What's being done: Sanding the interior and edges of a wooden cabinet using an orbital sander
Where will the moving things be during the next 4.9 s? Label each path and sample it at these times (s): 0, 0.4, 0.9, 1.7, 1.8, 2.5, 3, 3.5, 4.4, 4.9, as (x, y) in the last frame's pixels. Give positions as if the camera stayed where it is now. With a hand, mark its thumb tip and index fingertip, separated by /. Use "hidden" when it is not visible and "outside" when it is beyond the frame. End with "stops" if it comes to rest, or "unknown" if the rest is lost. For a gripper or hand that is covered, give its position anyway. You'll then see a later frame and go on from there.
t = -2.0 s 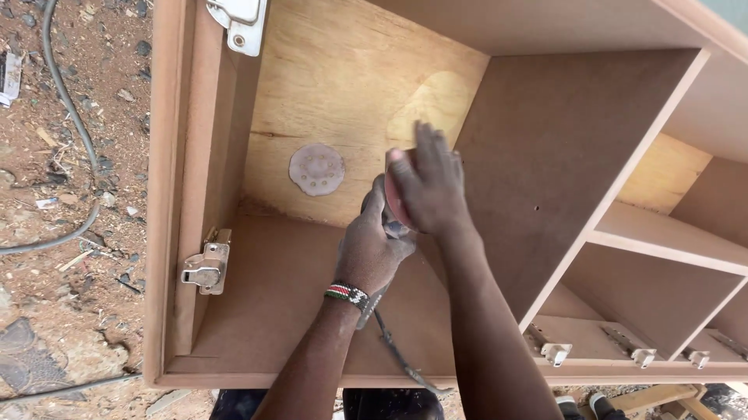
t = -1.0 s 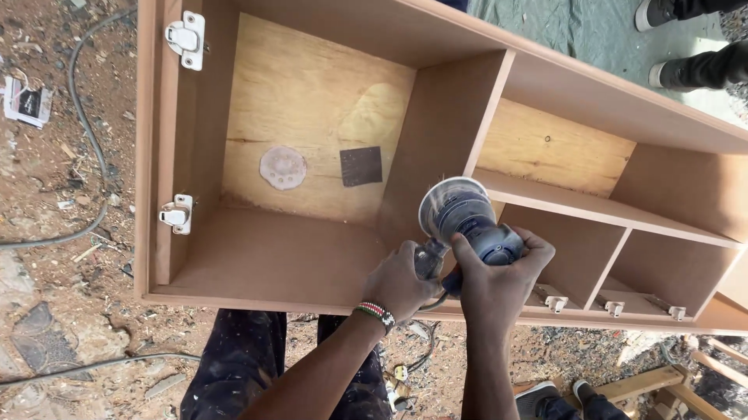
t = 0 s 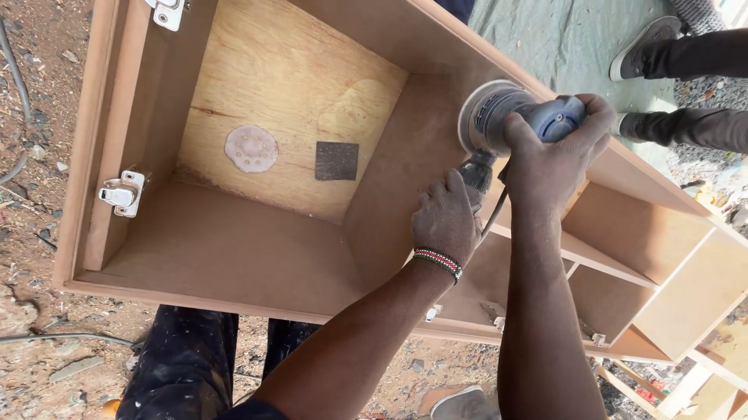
blue and grey orbital sander: (508, 128) (473, 111) (416, 233) (450, 256) (439, 283) (429, 369) (303, 338) (164, 304) (223, 344) (149, 335)
left hand: (477, 221)/(450, 180) (448, 208)/(446, 193) (422, 308)/(413, 285) (448, 333)/(435, 325) (401, 319)/(390, 307) (283, 311)/(289, 305) (112, 293)/(125, 281) (29, 273)/(75, 259) (186, 404)/(210, 367) outside
right hand: (517, 118)/(580, 97) (421, 107)/(457, 42) (369, 260)/(394, 202) (448, 305)/(454, 241) (450, 330)/(441, 276) (422, 395)/(460, 352) (306, 327)/(332, 287) (140, 274)/(191, 228) (216, 342)/(274, 303) (104, 367)/(166, 306)

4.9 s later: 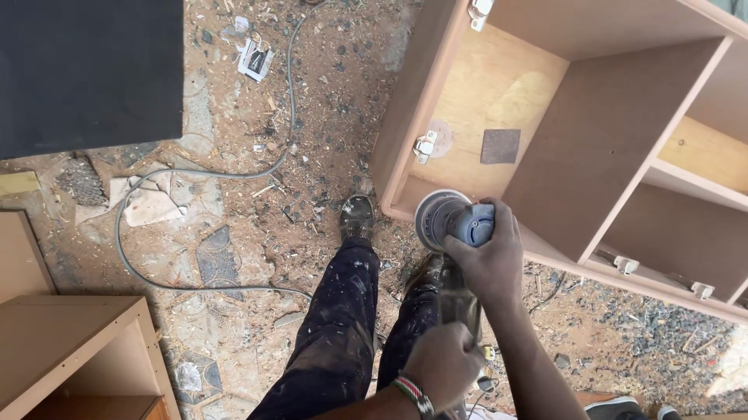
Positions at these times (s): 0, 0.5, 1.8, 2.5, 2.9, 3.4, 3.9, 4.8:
blue and grey orbital sander: (456, 233) (450, 255) (509, 280) (558, 258) (449, 225) (551, 285) (465, 207) (421, 242)
left hand: (483, 352)/(471, 361) (440, 270)/(448, 263) (523, 265)/(507, 275) (494, 242)/(496, 241) (453, 197)/(452, 180) (573, 313)/(574, 279) (481, 162)/(480, 163) (429, 283)/(415, 238)
right hand: (450, 241)/(479, 207) (427, 302)/(458, 267) (487, 326)/(501, 296) (560, 237)/(573, 217) (444, 195)/(457, 180) (552, 326)/(582, 291) (463, 174)/(480, 156) (403, 282)/(428, 254)

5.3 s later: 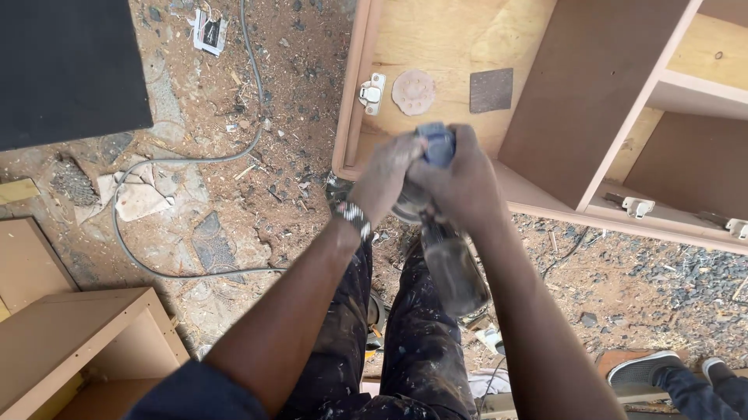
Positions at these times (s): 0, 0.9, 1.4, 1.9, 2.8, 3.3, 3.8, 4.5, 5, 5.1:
blue and grey orbital sander: (429, 187) (423, 236) (475, 205) (493, 189) (510, 228) (527, 171) (527, 243) (450, 230) (593, 242) (602, 228)
left hand: (419, 150)/(436, 148) (429, 252)/(422, 243) (474, 156)/(466, 150) (481, 147)/(499, 147) (502, 227)/(484, 250) (513, 148)/(510, 148) (553, 249)/(539, 244) (455, 242)/(449, 216) (603, 223)/(566, 244) (566, 207)/(550, 230)
right hand: (406, 172)/(435, 134) (409, 277)/(409, 270) (457, 207)/(502, 169) (479, 194)/(505, 149) (493, 271)/(521, 220) (536, 130)/(534, 127) (513, 291)/(518, 276) (447, 259)/(435, 254) (582, 288)/(616, 243) (603, 248)/(642, 189)

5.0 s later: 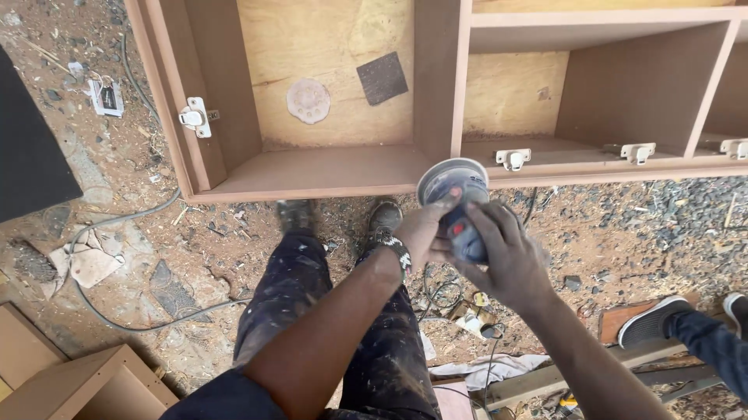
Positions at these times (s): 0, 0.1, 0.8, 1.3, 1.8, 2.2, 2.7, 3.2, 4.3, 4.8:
blue and grey orbital sander: (458, 210) (454, 194) (440, 165) (297, 195) (486, 207) (400, 204) (413, 215) (195, 228) (239, 228) (135, 158)
left hand: (457, 188)/(451, 217) (425, 181)/(423, 207) (430, 163)/(441, 146) (281, 201)/(285, 178) (486, 214)/(500, 170) (317, 230)/(333, 195) (253, 226)/(229, 189) (170, 230)/(208, 252) (230, 230)/(243, 223) (140, 156)/(167, 173)
right hand: (455, 260)/(469, 206) (439, 216)/(470, 146) (417, 135)/(437, 105) (263, 155)/(294, 113) (460, 212)/(515, 179) (386, 233)/(427, 204) (408, 226)/(450, 197) (160, 274)/(185, 234) (235, 290)/(239, 237) (58, 199)/(83, 148)

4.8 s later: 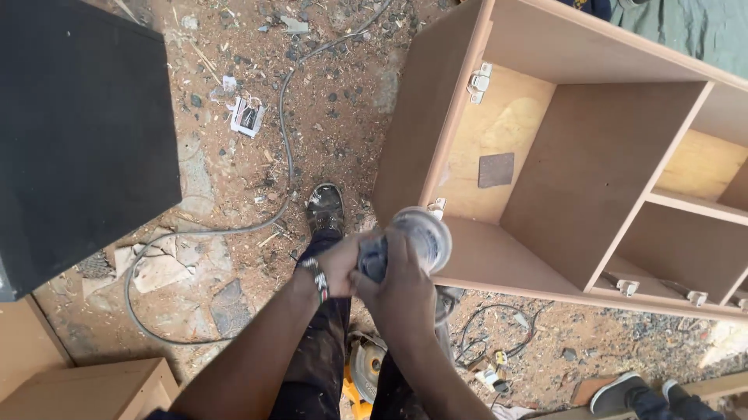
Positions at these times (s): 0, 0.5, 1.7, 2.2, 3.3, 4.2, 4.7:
blue and grey orbital sander: (403, 247) (387, 246) (387, 178) outside outside (419, 259) (422, 166)
left hand: (386, 237)/(397, 252) (370, 223)/(373, 235) (357, 141)/(376, 171) outside outside (431, 288)/(419, 244) (423, 166)/(413, 156)
right hand: (352, 278)/(383, 238) (330, 272)/(363, 225) (338, 197)/(369, 163) (390, 5)/outside outside (381, 294)/(439, 263) (368, 179)/(417, 161)

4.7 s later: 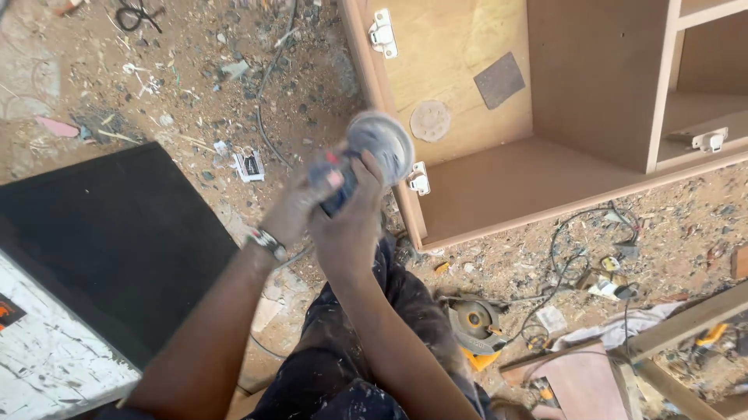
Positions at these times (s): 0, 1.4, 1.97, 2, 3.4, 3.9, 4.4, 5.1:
blue and grey orbital sander: (362, 163) (424, 263) (417, 212) (416, 209) outside outside outside outside
left hand: (356, 168)/(355, 155) (423, 258)/(420, 234) (445, 254)/(434, 198) (445, 249)/(433, 194) outside outside outside outside
right hand: (319, 202)/(354, 162) (428, 272)/(455, 253) (432, 231)/(452, 230) (432, 227)/(452, 227) outside outside outside outside

